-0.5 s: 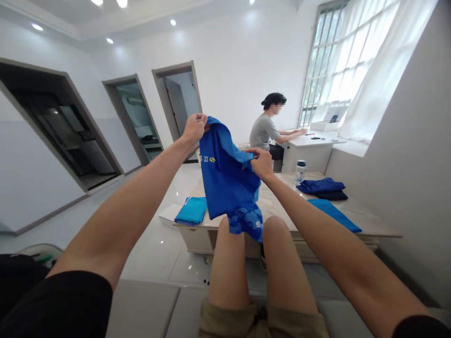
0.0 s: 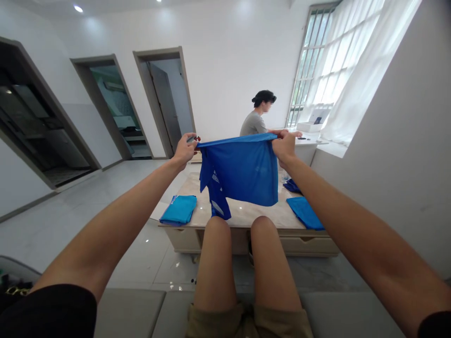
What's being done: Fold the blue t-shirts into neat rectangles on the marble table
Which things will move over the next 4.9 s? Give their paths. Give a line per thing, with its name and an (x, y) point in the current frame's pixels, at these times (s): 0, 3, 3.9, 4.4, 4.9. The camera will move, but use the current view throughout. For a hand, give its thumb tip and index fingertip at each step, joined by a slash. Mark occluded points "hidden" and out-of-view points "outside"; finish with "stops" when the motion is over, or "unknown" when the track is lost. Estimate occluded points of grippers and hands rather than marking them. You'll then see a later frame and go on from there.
blue Yantai Marathon t-shirt: (238, 171) (264, 176) (249, 196) (246, 197) (239, 201)
left hand: (197, 142)/(198, 138) (261, 223)/(266, 224) (213, 171)/(210, 174) (206, 180)/(206, 183) (211, 187)/(209, 186)
right hand: (269, 134)/(267, 133) (268, 162)/(273, 161) (296, 175)/(294, 177) (295, 174)/(295, 177) (267, 183)/(269, 181)

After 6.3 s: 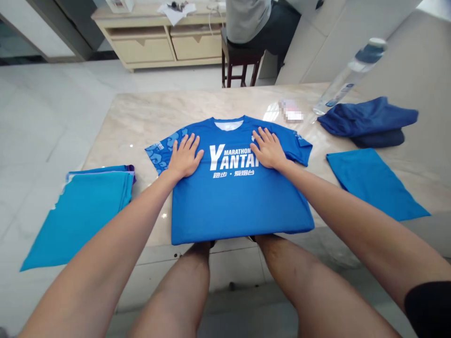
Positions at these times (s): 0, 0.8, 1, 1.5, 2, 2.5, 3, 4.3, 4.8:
blue Yantai Marathon t-shirt: (233, 178) (238, 179) (243, 188) (243, 188) (235, 175) (240, 197) (240, 193) (242, 201) (244, 198)
left hand: (202, 150)/(199, 136) (196, 201)/(200, 181) (180, 246)/(185, 223) (201, 202)/(201, 186) (216, 176)/(209, 160) (211, 213)/(209, 198) (213, 191)/(207, 173) (204, 211)/(199, 193) (157, 182)/(152, 188)
right hand: (250, 144)/(251, 131) (274, 199)/(267, 179) (306, 244)/(294, 220) (279, 193)/(270, 175) (261, 175)/(262, 156) (267, 208)/(264, 191) (274, 166)/(275, 151) (266, 180)/(261, 164) (305, 172)/(301, 162)

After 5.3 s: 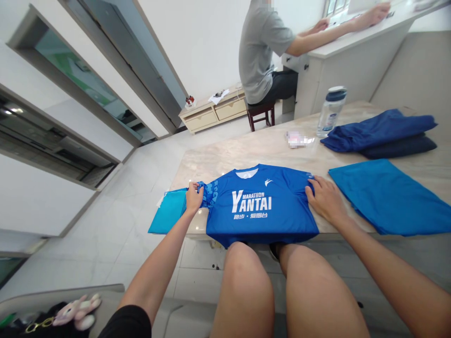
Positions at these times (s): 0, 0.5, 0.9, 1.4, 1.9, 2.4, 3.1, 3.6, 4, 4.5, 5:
blue Yantai Marathon t-shirt: (254, 207) (258, 207) (258, 205) (260, 203) (258, 205) (257, 209) (261, 214) (246, 180) (246, 191) (246, 198) (238, 202)
left hand: (203, 187)/(200, 186) (229, 193)/(230, 185) (236, 193)/(237, 184) (237, 193)/(238, 184) (238, 194)/(239, 184) (236, 204)/(241, 195) (226, 188)/(223, 185) (207, 131)/(204, 134) (206, 168)/(207, 169) (207, 212)/(210, 212) (202, 242)/(212, 241)
right hand: (307, 186)/(307, 180) (309, 186)/(307, 180) (321, 182)/(334, 181) (324, 165)/(326, 169) (272, 176)/(269, 176) (278, 193)/(270, 183) (278, 178)/(282, 175) (269, 121)/(270, 121) (273, 154)/(276, 153) (291, 214)/(288, 217) (291, 238)/(284, 229)

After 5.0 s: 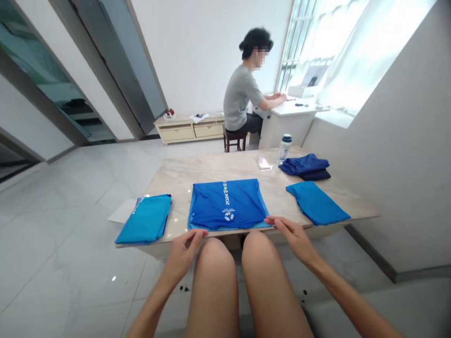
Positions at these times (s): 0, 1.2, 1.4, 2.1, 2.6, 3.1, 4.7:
left hand: (203, 235)/(208, 237) (186, 244)/(188, 245) (189, 220)/(190, 222) (198, 215)/(198, 214) (199, 216)/(201, 209) (198, 217)/(201, 210) unknown
right hand: (272, 223)/(264, 221) (274, 301)/(286, 267) unknown

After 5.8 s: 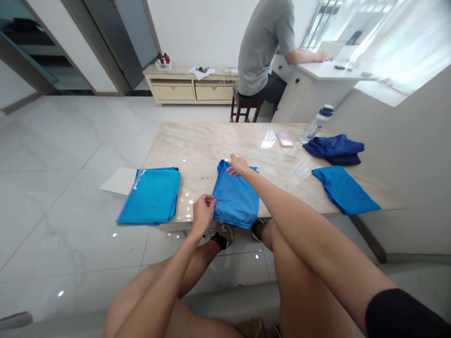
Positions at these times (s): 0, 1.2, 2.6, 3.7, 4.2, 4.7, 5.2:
left hand: (215, 200)/(214, 198) (232, 188)/(226, 192) (221, 211)/(214, 215) (218, 196)/(217, 195) (217, 192)/(217, 193) (210, 192)/(209, 196) (232, 197)/(231, 184)
right hand: (232, 156)/(228, 166) (251, 189)/(255, 192) (262, 200)/(264, 201) (245, 184)/(244, 184) (243, 179)/(242, 180) (238, 172)/(236, 173) (228, 194)/(224, 184)

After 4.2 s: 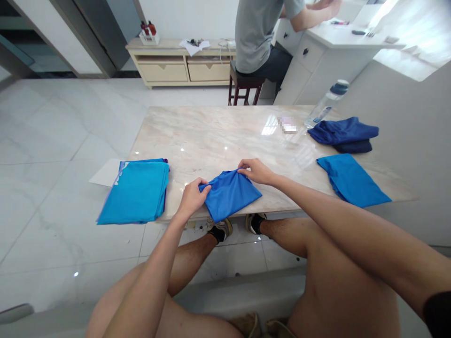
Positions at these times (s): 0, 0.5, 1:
left hand: (209, 186)/(209, 187) (201, 186)/(201, 190) (225, 192)/(225, 177)
right hand: (238, 171)/(238, 171) (233, 163)/(231, 165) (222, 188)/(217, 177)

